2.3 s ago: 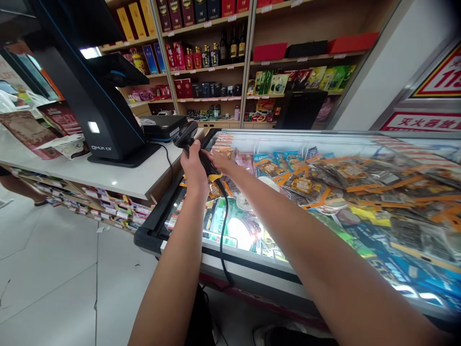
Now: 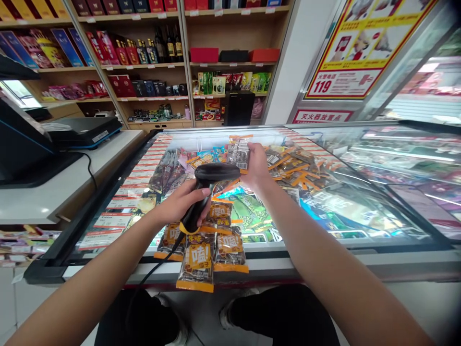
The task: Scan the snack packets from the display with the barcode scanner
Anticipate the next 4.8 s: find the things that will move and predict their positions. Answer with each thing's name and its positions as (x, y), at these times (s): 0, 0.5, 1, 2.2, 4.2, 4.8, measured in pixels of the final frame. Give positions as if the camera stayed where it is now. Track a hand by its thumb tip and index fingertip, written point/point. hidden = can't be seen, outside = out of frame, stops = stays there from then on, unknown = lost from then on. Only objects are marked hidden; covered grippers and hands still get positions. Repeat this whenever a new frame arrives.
black barcode scanner: (205, 188) (199, 184) (170, 161) (203, 194) (180, 170) (184, 176)
orange-edged snack packet: (238, 155) (246, 147) hidden hidden hidden hidden
orange-edged snack packet: (220, 212) (220, 212) (221, 212) (233, 163) hidden hidden
orange-edged snack packet: (230, 249) (230, 249) (230, 249) (230, 249) hidden (237, 189)
left hand: (213, 187)/(206, 198) (204, 185)/(208, 190) (175, 157)/(178, 173) (209, 202)/(199, 211) (188, 168)/(185, 175) (191, 175)/(191, 186)
right hand: (248, 140)/(227, 143) (251, 133)/(237, 137) (214, 207)/(205, 185) (237, 150)/(232, 155) unknown

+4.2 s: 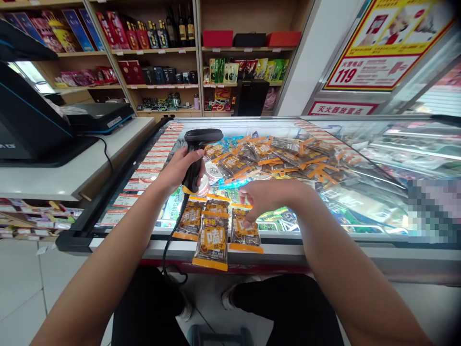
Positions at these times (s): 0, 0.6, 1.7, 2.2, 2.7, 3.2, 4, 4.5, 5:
black barcode scanner: (197, 154) (202, 160) (208, 171) (202, 161) (201, 160) (198, 157) (204, 165) stops
orange-edged snack packet: hidden (253, 176) (301, 135) hidden hidden hidden hidden hidden hidden
orange-edged snack packet: (217, 207) (217, 207) (217, 207) (217, 207) (215, 206) (223, 180) (255, 158) stops
left hand: (206, 151)/(201, 159) (210, 158)/(207, 170) (215, 174)/(212, 181) (210, 161)/(205, 177) (210, 159)/(208, 171) (206, 155)/(204, 168) (209, 166)/(212, 173) (211, 169)/(211, 179) (208, 166)/(209, 176)

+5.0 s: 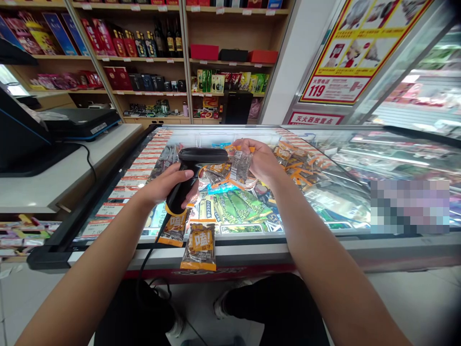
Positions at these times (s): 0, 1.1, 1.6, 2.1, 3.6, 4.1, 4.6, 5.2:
black barcode scanner: (190, 171) (181, 158) (181, 158) (181, 159) (204, 187) (168, 149) (166, 149) (191, 172)
orange-edged snack packet: (200, 245) (200, 245) (207, 236) (220, 209) (241, 160) hidden hidden hidden
orange-edged snack packet: (173, 228) (173, 228) (173, 228) (173, 228) (173, 228) (173, 228) (180, 217) (238, 167)
left hand: (195, 173)/(196, 182) (188, 154)/(186, 174) (189, 154)/(187, 176) (189, 154)/(186, 177) (209, 187)/(208, 208) (171, 144)/(183, 155) (168, 137)/(178, 151) (198, 173)/(202, 179)
right hand: (241, 155)/(248, 155) (218, 189)/(214, 184) (212, 235)/(205, 212) (208, 213)/(211, 194) (244, 149)/(242, 142) (216, 190)/(217, 184) (184, 220)/(182, 200) (239, 150)/(251, 154)

